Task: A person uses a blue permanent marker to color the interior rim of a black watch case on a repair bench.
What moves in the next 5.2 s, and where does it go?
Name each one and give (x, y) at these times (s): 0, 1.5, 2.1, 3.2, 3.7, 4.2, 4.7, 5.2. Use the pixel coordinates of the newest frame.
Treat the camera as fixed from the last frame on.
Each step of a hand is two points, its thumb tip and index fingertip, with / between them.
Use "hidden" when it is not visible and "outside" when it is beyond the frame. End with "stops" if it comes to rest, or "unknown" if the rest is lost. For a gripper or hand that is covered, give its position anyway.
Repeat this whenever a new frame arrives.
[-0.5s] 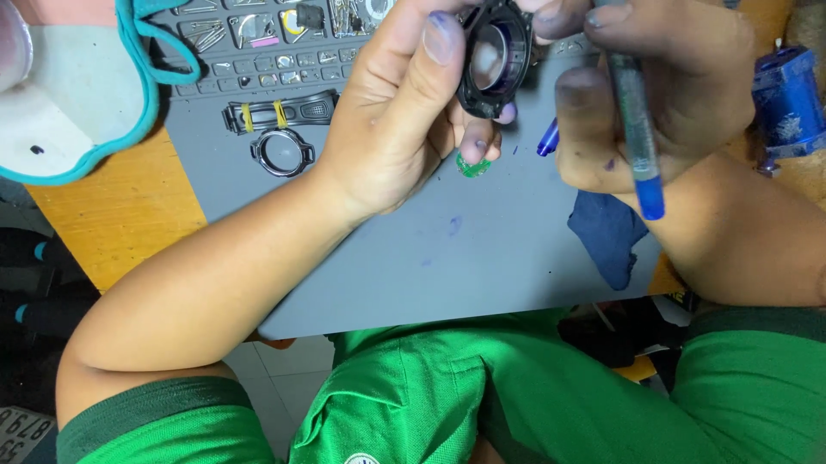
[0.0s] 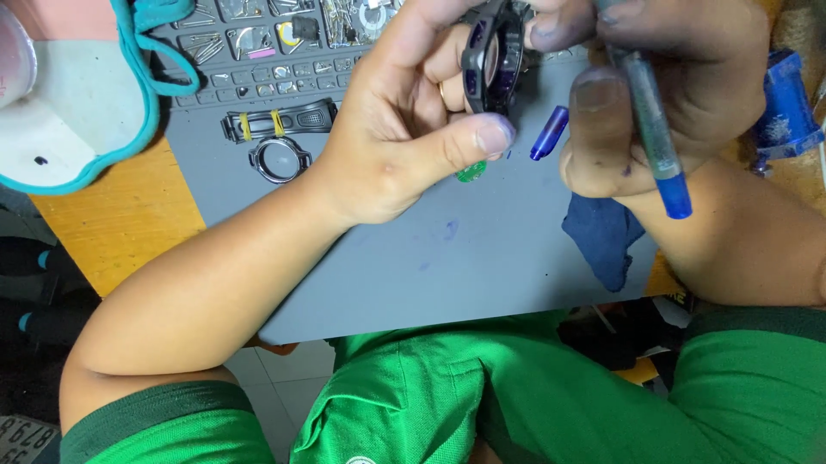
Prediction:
black watch case: (493, 58) (490, 110) (487, 107) (487, 109) stops
blue permanent marker: (647, 106) (646, 174) (642, 174) (634, 170) (636, 174) (629, 178) (631, 179) (642, 170)
left hand: (500, 134)/outside (524, 160)/(452, 91) (523, 156)/(447, 85) (519, 161)/(448, 86) (519, 164)/(454, 87) (516, 171)/(455, 98) (518, 169)/(453, 91) (525, 168)/(451, 90)
right hand: (602, 72)/(624, 37) (547, 153)/(538, 117) (545, 151)/(542, 117) (546, 146)/(537, 112) (540, 152)/(534, 111) (531, 159)/(527, 122) (536, 158)/(528, 116) (549, 150)/(547, 111)

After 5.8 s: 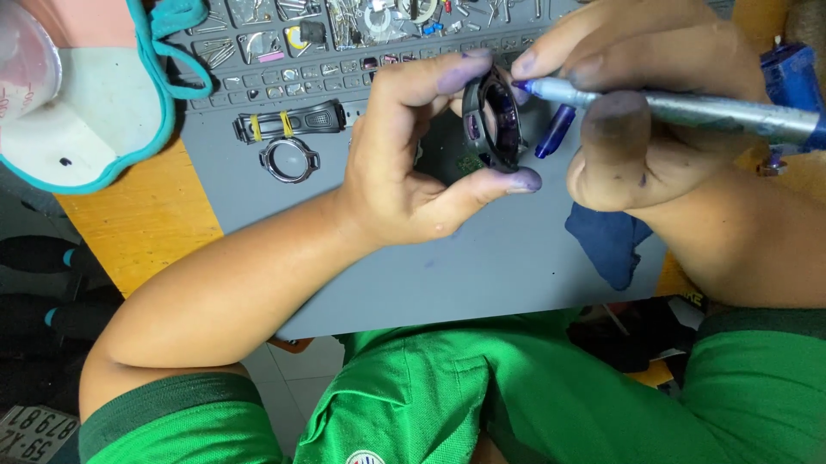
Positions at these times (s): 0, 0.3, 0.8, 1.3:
blue permanent marker: (678, 110) (677, 129) (676, 125) (665, 149)
left hand: (524, 184)/(460, 63) (521, 185)/(461, 62) (494, 179)/(462, 46) (498, 177)/(467, 42)
right hand: (610, 106)/(594, 75) (592, 127)/(577, 94) (595, 129)/(582, 85) (565, 140)/(561, 95)

